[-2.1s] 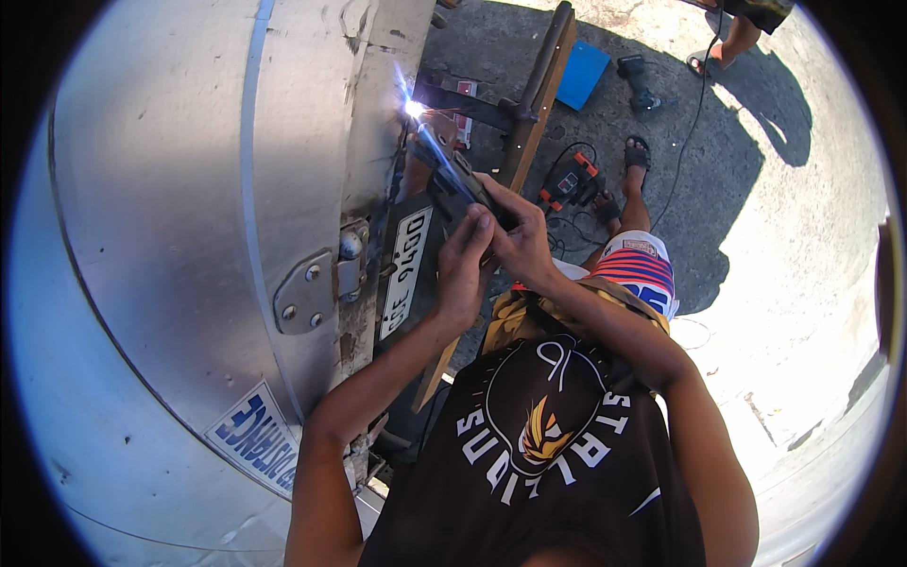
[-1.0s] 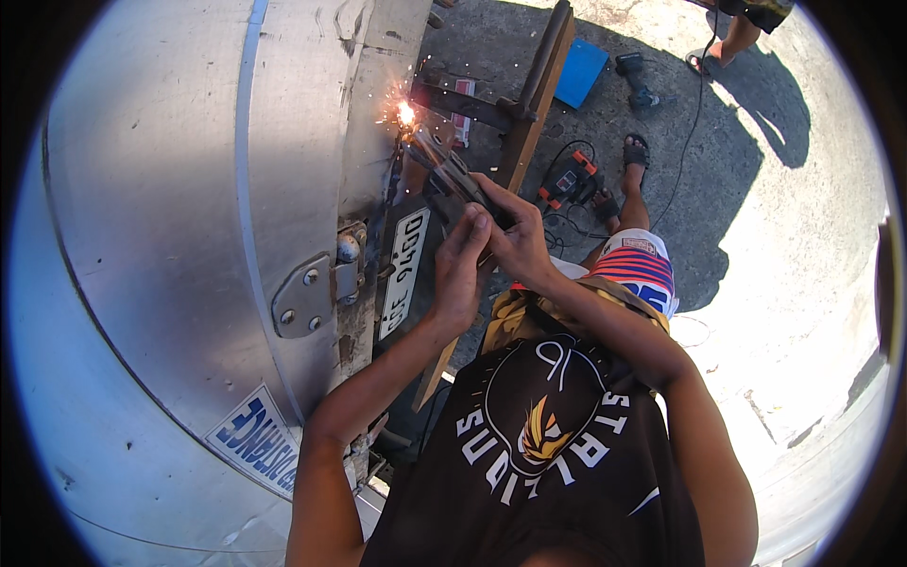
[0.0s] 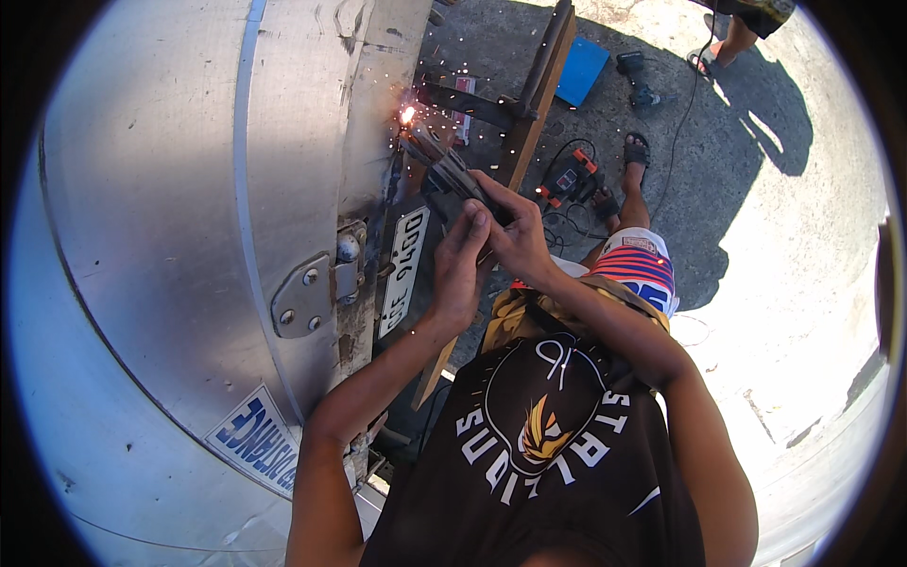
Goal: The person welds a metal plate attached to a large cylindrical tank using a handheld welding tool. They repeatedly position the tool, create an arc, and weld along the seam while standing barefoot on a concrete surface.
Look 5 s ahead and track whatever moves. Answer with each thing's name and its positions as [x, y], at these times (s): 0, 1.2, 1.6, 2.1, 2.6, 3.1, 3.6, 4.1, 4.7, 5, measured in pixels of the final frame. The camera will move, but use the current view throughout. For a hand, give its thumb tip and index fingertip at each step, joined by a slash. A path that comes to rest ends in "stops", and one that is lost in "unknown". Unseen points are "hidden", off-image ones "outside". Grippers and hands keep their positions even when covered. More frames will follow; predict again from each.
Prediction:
black welding electrode holder: [452, 174] [451, 171] [470, 157] [450, 157] [448, 157] [446, 158] [447, 160] [455, 161] [665, 171] [677, 164]
left hand: [476, 214]/[486, 201] [473, 213]/[482, 199] [474, 210]/[488, 197] [460, 197]/[483, 190] [462, 197]/[480, 189] unknown
right hand: [468, 208]/[471, 172] [468, 203]/[469, 171] [483, 195]/[483, 167] [473, 189]/[471, 157] [468, 188]/[467, 156] [467, 188]/[466, 158] [468, 188]/[467, 158] [471, 179]/[464, 157] [681, 177]/[654, 178] [675, 174]/[672, 187]

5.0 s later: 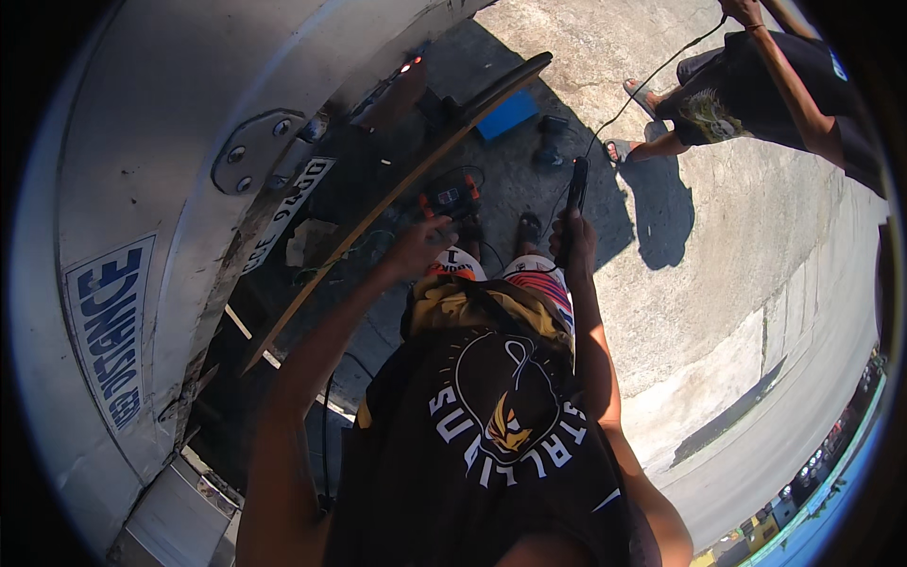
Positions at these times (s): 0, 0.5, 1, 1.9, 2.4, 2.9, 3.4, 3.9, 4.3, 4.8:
black welding electrode holder: [574, 203] [567, 193] [552, 192] [526, 174] [524, 165] [547, 195] [472, 200] [423, 258] [444, 251] [500, 245]
long welding rod: hidden hidden hidden [342, 138] [384, 162] [456, 206] [373, 286] [353, 443] [360, 400] [383, 373]
left hand: [451, 239]/[444, 223] [464, 309]/[459, 310] [490, 260]/[483, 259] [344, 143]/[333, 138] [336, 176]/[336, 178] [441, 226]/[438, 230] [407, 302]/[411, 291] [347, 388]/[343, 375] [368, 373]/[357, 363] [428, 322]/[416, 314]
right hand: [570, 209]/[561, 220] [556, 193]/[564, 207] [543, 205]/[549, 208] [523, 178]/[521, 179] [520, 171]/[516, 173] [535, 205]/[537, 200] [479, 222]/[464, 197] [431, 288]/[392, 255] [436, 280]/[435, 269] [489, 280]/[486, 255]

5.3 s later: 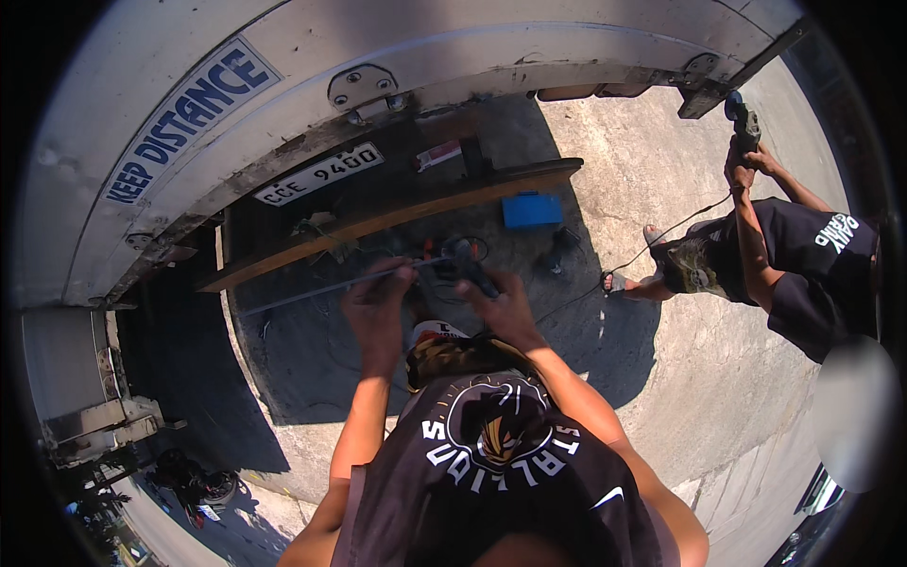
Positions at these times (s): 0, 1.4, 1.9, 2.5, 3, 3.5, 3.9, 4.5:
black welding electrode holder: [475, 271] [425, 304] [402, 276] [397, 266] [430, 288] [405, 268] [403, 272] [400, 276]
long welding rod: [347, 283] [462, 199] [444, 178] [441, 174] [478, 186] [448, 174] [444, 177] [439, 179]
left hand: [409, 270]/[405, 261] [414, 292]/[436, 296] [381, 265]/[408, 282] [376, 261]/[400, 273] [383, 289]/[397, 296] [371, 271]/[368, 284] [366, 279]/[363, 292] [366, 283]/[362, 295]
right hand: [456, 287]/[464, 281] [381, 302]/[412, 302] [362, 275]/[409, 276] [361, 269]/[405, 266] [390, 281]/[413, 285] [367, 267]/[401, 271] [358, 270]/[395, 274] [356, 272]/[391, 277]

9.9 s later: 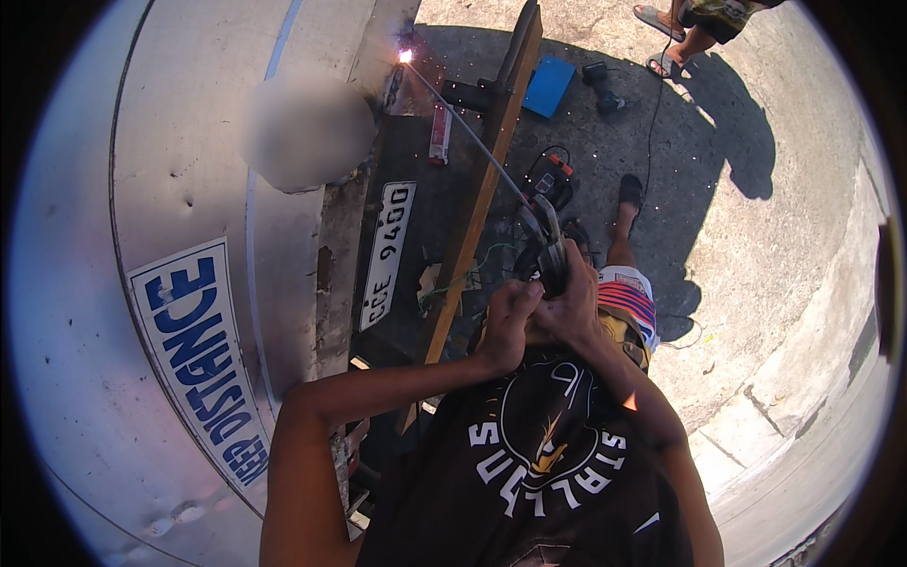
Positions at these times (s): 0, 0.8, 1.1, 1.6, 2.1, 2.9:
black welding electrode holder: [547, 242] [547, 242] [547, 242] [584, 239] [656, 203] [672, 127]
long welding rod: [468, 130] [468, 131] [469, 132] [514, 104] [606, 92] [586, 47]
left hand: [529, 280]/[532, 304] [528, 280]/[534, 301] [528, 280]/[534, 301] [565, 285]/[561, 295] [488, 423]/[530, 335] outside
right hand: [516, 284]/[546, 249] [515, 284]/[546, 248] [513, 283]/[545, 247] [539, 272]/[575, 237] [631, 218]/[632, 226] [660, 137]/[668, 162]

